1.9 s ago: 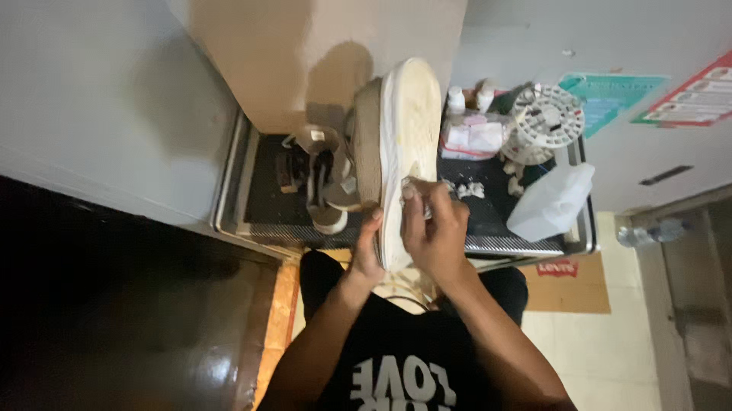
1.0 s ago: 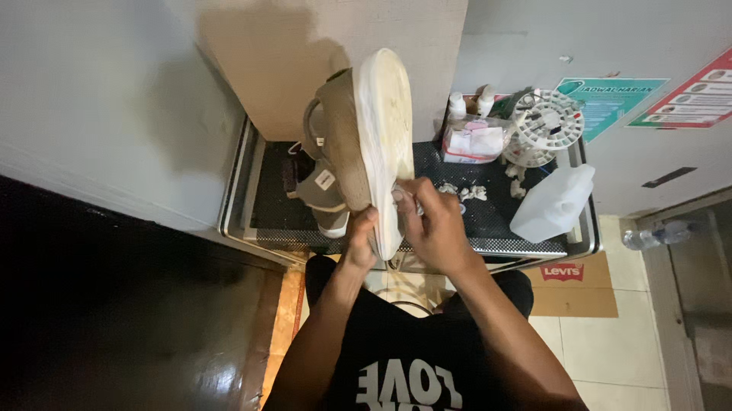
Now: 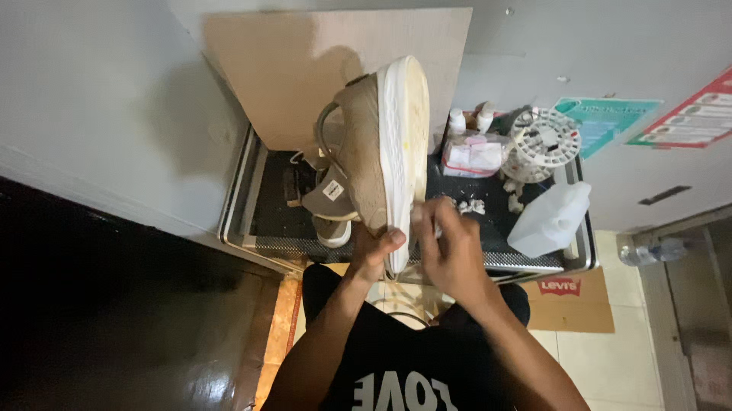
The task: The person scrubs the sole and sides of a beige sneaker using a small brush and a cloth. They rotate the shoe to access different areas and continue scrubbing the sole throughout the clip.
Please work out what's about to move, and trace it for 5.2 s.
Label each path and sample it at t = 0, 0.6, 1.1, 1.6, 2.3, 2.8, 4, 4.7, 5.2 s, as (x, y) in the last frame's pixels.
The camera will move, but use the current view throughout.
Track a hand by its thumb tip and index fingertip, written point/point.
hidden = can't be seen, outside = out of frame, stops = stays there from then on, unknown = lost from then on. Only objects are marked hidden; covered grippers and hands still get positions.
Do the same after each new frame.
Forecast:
beige sneaker with white sole: (383, 162) (399, 169) (370, 152) (401, 152) (416, 159) (409, 194) (407, 194) (390, 179) (402, 183)
small crumpled white cloth: (423, 216) (436, 231) (404, 272) (398, 209) (426, 201) (412, 253) (425, 224) (394, 250) (411, 239)
left hand: (403, 235)/(392, 195) (431, 246)/(411, 210) (339, 190)/(398, 173) (367, 211)/(399, 198) (402, 212)/(419, 201) (393, 201)/(419, 208) (412, 226)/(418, 227) (370, 224)/(392, 210) (379, 228)/(406, 217)
right hand: (418, 221)/(416, 224) (432, 233)/(426, 233) (391, 275)/(382, 268) (396, 220)/(390, 205) (423, 204)/(419, 201) (409, 257)/(401, 245) (418, 226)/(422, 230) (395, 271)/(391, 260) (407, 246)/(405, 237)

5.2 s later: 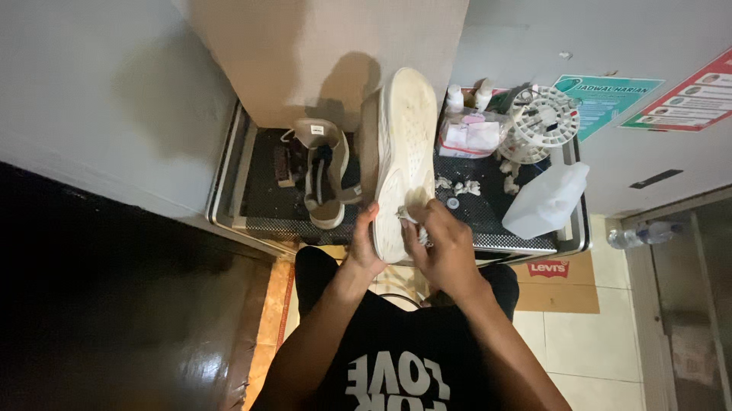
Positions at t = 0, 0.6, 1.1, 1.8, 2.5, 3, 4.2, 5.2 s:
beige sneaker with white sole: (400, 163) (411, 169) (413, 168) (379, 165) (381, 156) (385, 157) (385, 158) (394, 162)
small crumpled white cloth: (411, 220) (425, 199) (427, 194) (425, 193) (453, 165) (408, 213) (427, 226) (431, 211)
left hand: (376, 209)/(404, 198) (391, 205)/(414, 201) (403, 202)/(427, 198) (392, 217)/(402, 212) (359, 202)/(396, 182) (388, 228)/(401, 207) (394, 223)/(405, 215) (406, 232)/(408, 203)
right hand: (407, 228)/(404, 218) (420, 215)/(420, 211) (426, 204)/(421, 193) (417, 195)/(417, 199) (455, 166)/(467, 166) (405, 219)/(405, 219) (424, 234)/(427, 226) (425, 221)/(426, 221)

